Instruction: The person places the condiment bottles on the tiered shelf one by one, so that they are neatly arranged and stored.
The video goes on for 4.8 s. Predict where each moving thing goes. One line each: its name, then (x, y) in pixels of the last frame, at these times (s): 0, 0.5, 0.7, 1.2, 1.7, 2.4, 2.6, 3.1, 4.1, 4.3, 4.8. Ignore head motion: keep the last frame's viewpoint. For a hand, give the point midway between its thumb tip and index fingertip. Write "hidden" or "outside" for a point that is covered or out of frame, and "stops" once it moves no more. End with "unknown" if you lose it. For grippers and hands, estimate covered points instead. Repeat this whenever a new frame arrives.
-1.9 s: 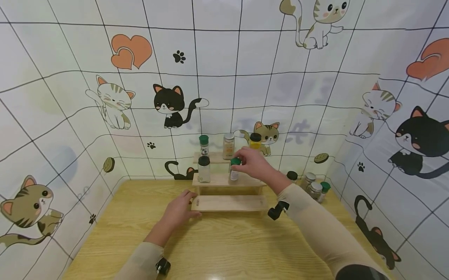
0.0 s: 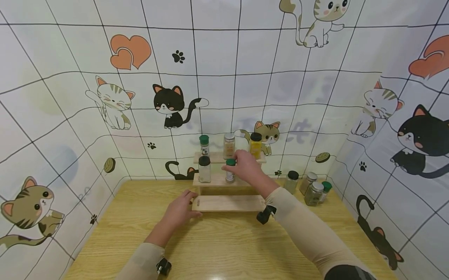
silver-lidded jar of green herbs: (314, 194) (314, 194) (314, 194) (314, 194) (314, 194) (315, 194) (315, 194) (314, 194) (287, 178) (280, 174) (264, 170)
right hand: (230, 166) (241, 166) (251, 168) (285, 170) (309, 176) (317, 184) (316, 188) (315, 190) (289, 172) (282, 168) (266, 164)

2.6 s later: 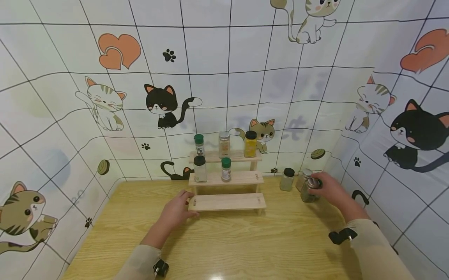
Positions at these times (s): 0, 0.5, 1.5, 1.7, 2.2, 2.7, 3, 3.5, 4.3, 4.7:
silver-lidded jar of green herbs: (309, 191) (308, 192) (281, 176) (275, 173) (259, 169) (251, 169) stops
right hand: (312, 184) (310, 187) (284, 170) (277, 166) (261, 162) (252, 161) (251, 161) (252, 161) (266, 162) (280, 165)

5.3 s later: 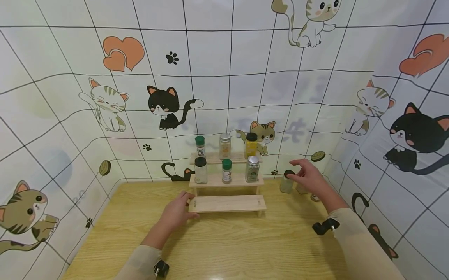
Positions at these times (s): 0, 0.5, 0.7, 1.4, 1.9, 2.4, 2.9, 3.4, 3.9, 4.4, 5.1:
black-lidded jar of greenish powder: (287, 182) (287, 182) (287, 181) (282, 186) (276, 186) (256, 191) (233, 194) (215, 195) (205, 195) (202, 195) (201, 195)
right hand: (291, 169) (288, 171) (288, 172) (285, 177) (278, 177) (256, 182) (232, 187) (213, 187) (203, 187) (200, 188) (199, 188)

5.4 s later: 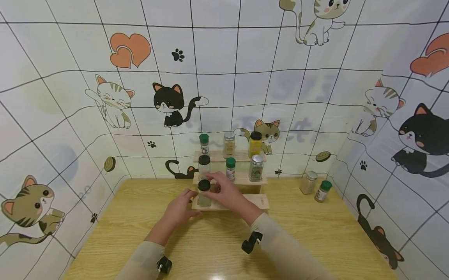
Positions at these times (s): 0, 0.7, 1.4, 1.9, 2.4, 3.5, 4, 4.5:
silver-lidded jar of beige powder: (309, 183) (309, 183) (309, 183) (308, 182) (307, 184) (287, 184) (275, 186) (254, 191)
right hand: (206, 185) (271, 177) (310, 168) (310, 171) (310, 176) (289, 178) (276, 181) (256, 184)

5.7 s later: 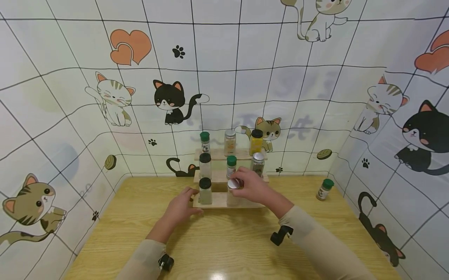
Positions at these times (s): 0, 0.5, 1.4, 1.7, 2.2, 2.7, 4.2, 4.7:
green-capped bottle of brown spice: (325, 189) (325, 189) (325, 189) (325, 189) (325, 189) (325, 189) (318, 186) (299, 186)
right hand: (233, 186) (232, 185) (240, 184) (250, 184) (279, 179) (322, 174) (320, 180) (299, 179)

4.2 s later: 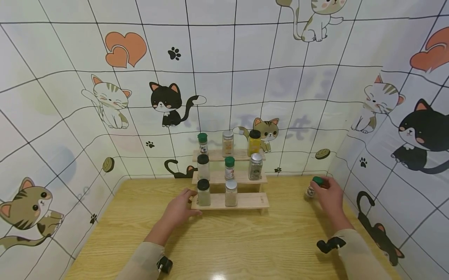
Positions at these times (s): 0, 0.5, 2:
green-capped bottle of brown spice: (314, 187) (295, 187) (258, 192)
right hand: (318, 180) (297, 179) (259, 186)

